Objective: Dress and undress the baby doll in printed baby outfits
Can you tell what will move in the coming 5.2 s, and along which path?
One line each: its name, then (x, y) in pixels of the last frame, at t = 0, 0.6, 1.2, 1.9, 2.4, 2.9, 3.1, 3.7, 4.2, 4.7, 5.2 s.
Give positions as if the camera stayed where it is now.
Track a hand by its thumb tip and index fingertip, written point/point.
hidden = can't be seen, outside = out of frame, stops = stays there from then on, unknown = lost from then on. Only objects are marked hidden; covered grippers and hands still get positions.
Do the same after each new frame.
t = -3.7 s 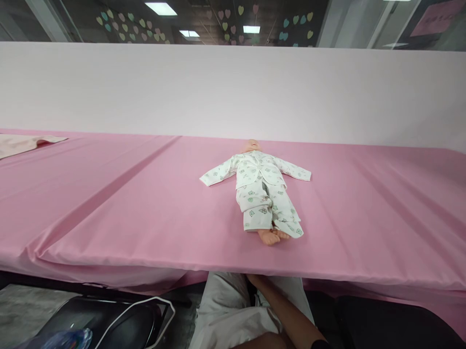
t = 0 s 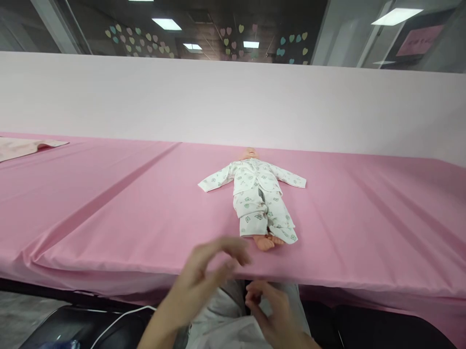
left hand: (242, 260)/(254, 258) (246, 161)/(247, 157) (251, 160)/(250, 161) (248, 160)/(248, 161) (248, 161)/(250, 162) (252, 166)/(251, 167) (253, 165)/(254, 167) (255, 163)/(256, 169) (254, 173)/(252, 176) (252, 175)/(252, 179) (255, 171)/(258, 175)
right hand: (253, 303)/(245, 295) (256, 155)/(250, 155) (254, 161)/(253, 160) (253, 160)/(252, 161) (257, 161)/(253, 160) (256, 167)/(253, 166) (258, 166)/(255, 166) (260, 165)/(258, 163) (262, 173)/(260, 174) stops

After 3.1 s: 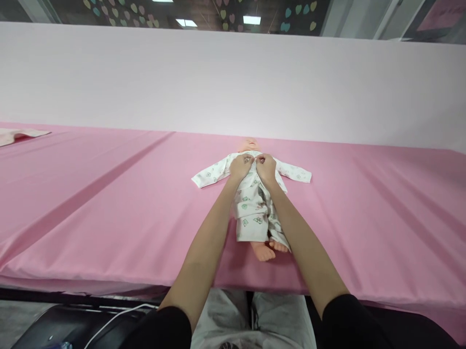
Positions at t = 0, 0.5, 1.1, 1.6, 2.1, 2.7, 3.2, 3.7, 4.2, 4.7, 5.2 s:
white printed baby pants: (259, 210) (259, 210) (259, 210) (259, 210) (259, 210) (259, 210) (262, 204) (265, 216) (270, 219) (269, 235) (262, 275)
left hand: (252, 159)/(254, 160) (255, 157)/(257, 163) (254, 168)/(251, 171) (251, 170)/(252, 175) (255, 166)/(259, 170) (218, 157)/(220, 151) (258, 169)/(253, 160) (249, 187)/(242, 188) (265, 221)/(256, 202) (263, 257)/(259, 229) (246, 288)/(256, 277)
right hand: (258, 160)/(255, 160) (261, 159)/(259, 156) (263, 169)/(261, 170) (260, 171)/(261, 172) (261, 171)/(262, 171) (306, 164)/(304, 165) (258, 162)/(254, 156) (262, 182)/(264, 187) (270, 205)/(277, 209) (275, 244)/(275, 220) (286, 292)/(274, 283)

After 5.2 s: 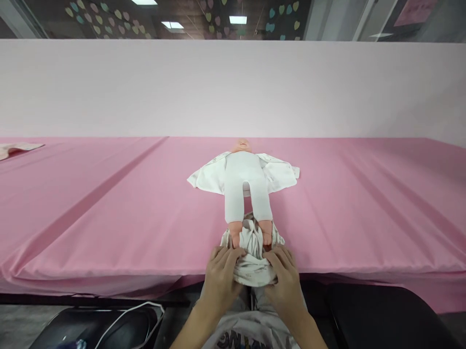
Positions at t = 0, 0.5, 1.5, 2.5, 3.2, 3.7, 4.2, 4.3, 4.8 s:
white printed baby pants: (253, 258) (253, 275) (253, 347) outside (262, 315) (325, 348) (308, 312) outside (339, 343)
left hand: (239, 268)/(246, 258) (234, 299)/(245, 287) (214, 336)/(213, 343) outside (252, 330)/(231, 264) (262, 335)/(237, 272) outside/(270, 302) outside/(290, 345) outside
right hand: (272, 269)/(261, 262) (271, 296)/(262, 288) (297, 342)/outside outside (255, 323)/(260, 308) (395, 328)/(400, 333) (385, 277)/(404, 257) outside/(290, 303) (360, 327)/(331, 305)

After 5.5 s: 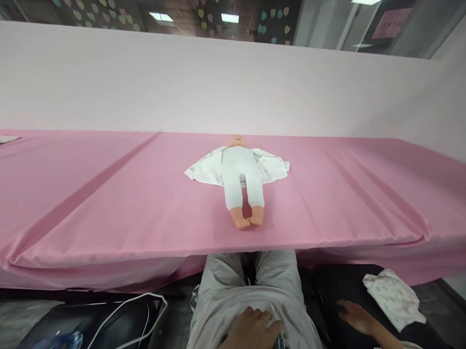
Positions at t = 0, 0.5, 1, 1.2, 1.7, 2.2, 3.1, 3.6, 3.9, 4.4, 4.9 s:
left hand: (276, 346)/(280, 328) (211, 161)/(210, 154) (219, 153)/(213, 153) (209, 160)/(200, 162) (201, 167)/(196, 161) (198, 169)/(196, 161) (198, 172)/(192, 163) (205, 168)/(205, 163) (216, 169)/(213, 164) (211, 169)/(217, 167) (233, 163)/(233, 170)
right hand: (338, 312)/(329, 309) (263, 214)/(253, 215) (229, 163)/(227, 159) (229, 163)/(227, 161) (220, 163)/(219, 165) (210, 165)/(207, 163) (217, 158)/(210, 156) (217, 157)/(212, 148) (215, 158)/(210, 150) (232, 150)/(232, 142) unknown

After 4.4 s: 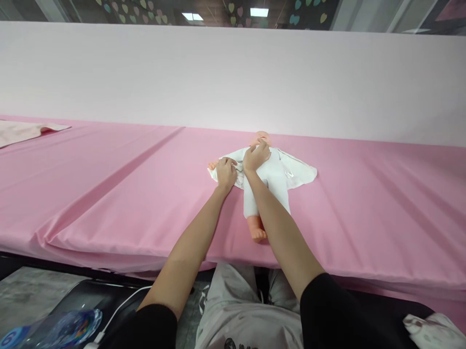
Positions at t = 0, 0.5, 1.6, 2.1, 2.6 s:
left hand: (232, 168)/(238, 166) (256, 164)/(254, 171) (256, 167)/(254, 168) (243, 168)/(244, 162) (251, 164)/(253, 169)

